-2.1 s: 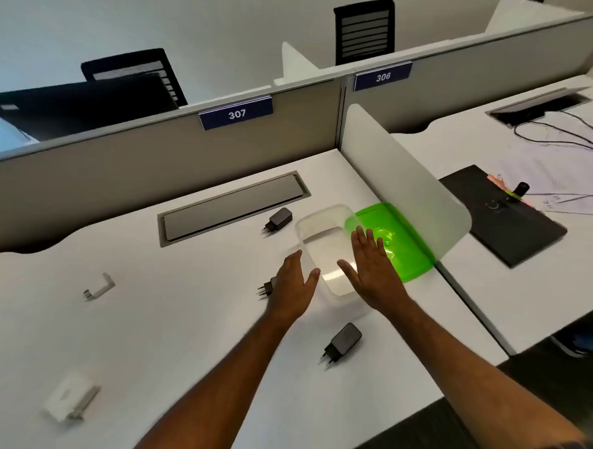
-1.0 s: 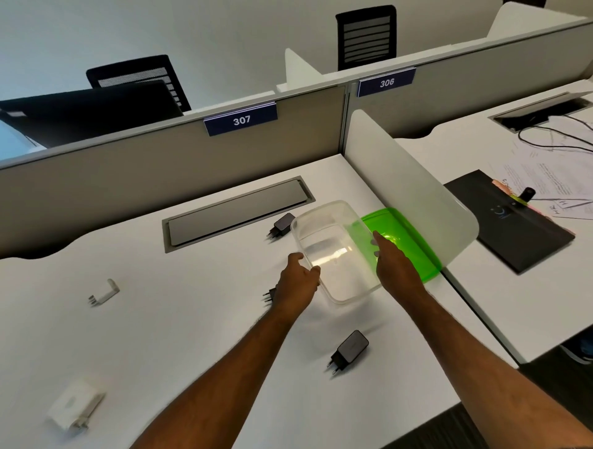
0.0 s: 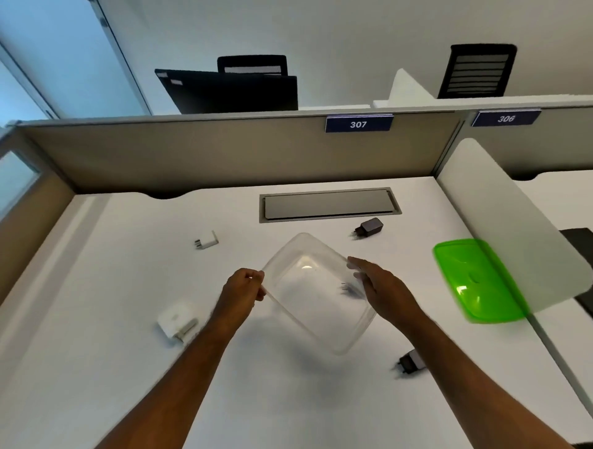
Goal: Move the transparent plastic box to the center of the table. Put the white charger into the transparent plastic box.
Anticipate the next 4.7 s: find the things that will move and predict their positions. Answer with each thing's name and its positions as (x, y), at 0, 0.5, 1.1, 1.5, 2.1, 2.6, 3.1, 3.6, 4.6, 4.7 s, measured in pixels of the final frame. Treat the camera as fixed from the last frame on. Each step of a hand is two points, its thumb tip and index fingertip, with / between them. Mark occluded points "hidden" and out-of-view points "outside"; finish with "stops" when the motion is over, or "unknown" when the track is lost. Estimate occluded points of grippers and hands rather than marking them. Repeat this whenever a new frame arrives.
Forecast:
transparent plastic box: (318, 293) (273, 320) (269, 336) (273, 331) stops
large white charger: (177, 322) (177, 322) (177, 322) (177, 322) (177, 322) (171, 325) (174, 324) (179, 298) (241, 342) (241, 343)
left hand: (258, 273)/(259, 282) (213, 320)/(216, 326) (215, 356)/(213, 357) (193, 343)/(194, 353) (145, 348)/(125, 331) (145, 347)/(124, 330) (146, 348)/(119, 332) (143, 349)/(119, 333) (212, 330)/(217, 326) (212, 329)/(218, 325)
right hand: (363, 278)/(348, 261) (313, 289)/(307, 281) (312, 299)/(303, 292) (307, 300)/(301, 283) (201, 318)/(192, 307) (179, 332)/(165, 305) (178, 329)/(167, 304) (175, 319)/(182, 278) (238, 369)/(243, 328) (238, 370)/(243, 330)

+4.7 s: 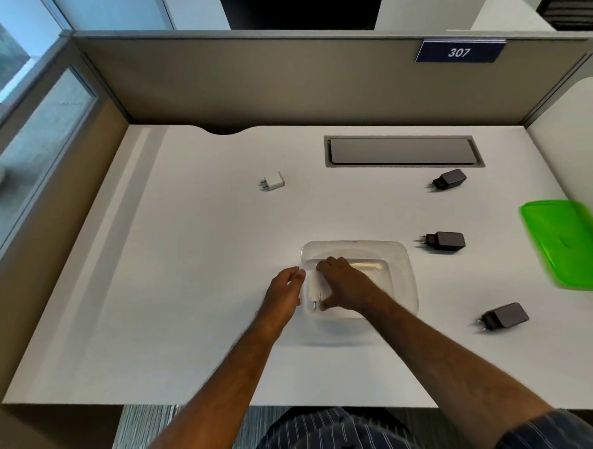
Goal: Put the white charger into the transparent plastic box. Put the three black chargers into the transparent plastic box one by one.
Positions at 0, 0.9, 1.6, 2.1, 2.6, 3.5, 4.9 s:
large white charger: (319, 286) (317, 291) hidden hidden hidden hidden (325, 298)
black charger: (505, 317) (505, 317) (505, 317) (505, 317) (500, 316) (474, 278) (343, 292)
left hand: (300, 271)/(302, 268) (300, 271)/(299, 268) (344, 272)/(332, 241) (385, 268)/(375, 237) (383, 270)/(374, 241) (349, 266)/(342, 236) (314, 276)/(297, 250)
right hand: (322, 311)/(322, 274) (319, 309)/(316, 271) (383, 267)/(384, 254) (473, 295)/(481, 284) (506, 306)/(528, 313) (472, 275)/(482, 265) (341, 284)/(349, 277)

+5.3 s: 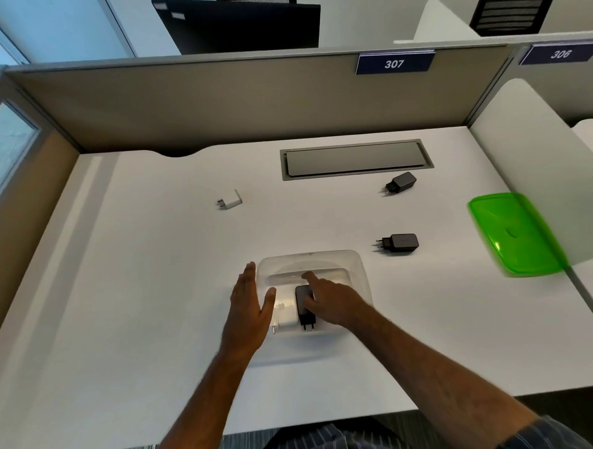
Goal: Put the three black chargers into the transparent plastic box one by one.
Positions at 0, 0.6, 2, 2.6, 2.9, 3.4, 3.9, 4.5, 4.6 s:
black charger: (400, 243) (394, 242) (393, 243) (332, 276) (322, 291) (321, 304) (322, 294) stops
left hand: (270, 291)/(251, 264) (294, 275)/(284, 250) (293, 267)/(283, 249) (294, 266)/(284, 249) (294, 266)/(285, 250) (293, 267)/(284, 250) (294, 267)/(284, 251) (291, 266)/(280, 252) (292, 263)/(279, 250)
right hand: (307, 293)/(307, 275) (388, 242)/(396, 236) (391, 240)/(391, 228) (330, 279)/(324, 259) (317, 292)/(316, 275) (317, 300)/(320, 290) (330, 280)/(323, 268) (394, 224)/(399, 219) (396, 217)/(404, 208)

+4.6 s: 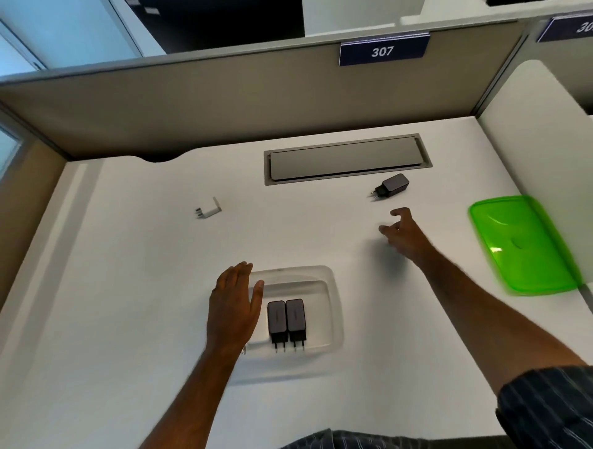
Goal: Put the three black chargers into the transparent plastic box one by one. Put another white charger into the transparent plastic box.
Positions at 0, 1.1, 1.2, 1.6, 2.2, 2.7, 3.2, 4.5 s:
black charger: (392, 186) (387, 196) (387, 199) (371, 219) (309, 284) (311, 304) (312, 311) (310, 305)
left hand: (258, 284)/(248, 267) (260, 271)/(252, 257) (260, 272)/(251, 258) (259, 271)/(251, 258) (258, 272)/(251, 260) (257, 271)/(250, 260) (258, 271)/(253, 260) (204, 273)/(191, 260)
right hand: (380, 227)/(391, 216) (387, 192)/(390, 194) (388, 196)/(389, 197) (371, 220)/(366, 200) (299, 291)/(302, 267) (298, 312)/(306, 285) (312, 326)/(309, 289) (248, 233)/(246, 221)

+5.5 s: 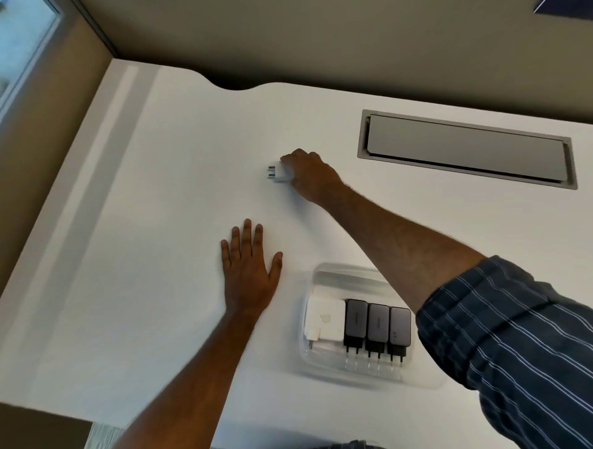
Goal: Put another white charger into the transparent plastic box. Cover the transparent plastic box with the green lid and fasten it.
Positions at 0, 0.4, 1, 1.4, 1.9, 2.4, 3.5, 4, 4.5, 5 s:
small white charger: (282, 171) (293, 168) (343, 218) (348, 285) (333, 281) (328, 283) (319, 280) stops
left hand: (274, 253)/(254, 226) (275, 254)/(254, 228) (272, 265)/(257, 235) (291, 279)/(286, 258) (306, 299)/(316, 291) (304, 296)/(309, 282) (438, 314)/(437, 270) (556, 354)/(559, 309) (551, 367)/(553, 326) (553, 368)/(557, 327)
right hand: (300, 180)/(287, 163) (304, 181)/(300, 167) (353, 244)/(353, 211) (359, 311)/(358, 286) (344, 302)/(342, 285) (348, 299)/(341, 293) (479, 323)/(490, 292) (568, 358)/(592, 332) outside outside

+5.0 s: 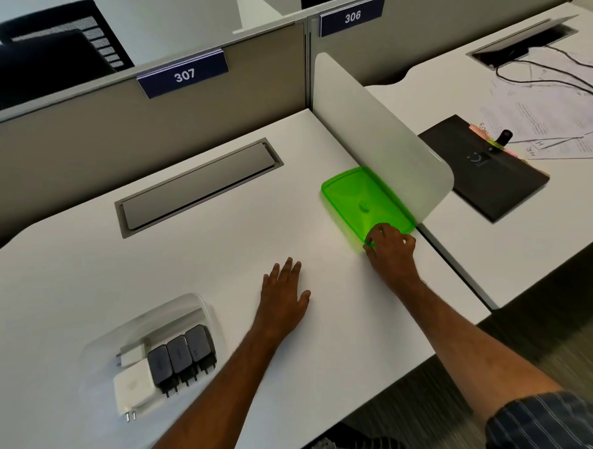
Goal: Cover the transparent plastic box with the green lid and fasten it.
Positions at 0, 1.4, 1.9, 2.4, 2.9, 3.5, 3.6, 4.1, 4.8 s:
green plastic lid: (366, 207) (201, 272) (168, 325) (159, 342) (170, 342) (172, 345) (173, 346) (173, 346) (177, 342)
left hand: (306, 289)/(296, 260) (124, 303)/(114, 293) (87, 372)/(74, 363) (69, 382)/(64, 381) (82, 372)/(82, 362) (80, 364)/(80, 351) (81, 363)/(82, 351) (81, 360)/(89, 344) (85, 360)/(96, 340)
right hand: (371, 249)/(372, 243) (228, 231)/(227, 230) (180, 298)/(179, 274) (163, 305)/(170, 290) (170, 305)/(179, 292) (181, 306)/(188, 299) (185, 304)/(192, 301) (189, 301)/(196, 303) (186, 298)/(192, 296)

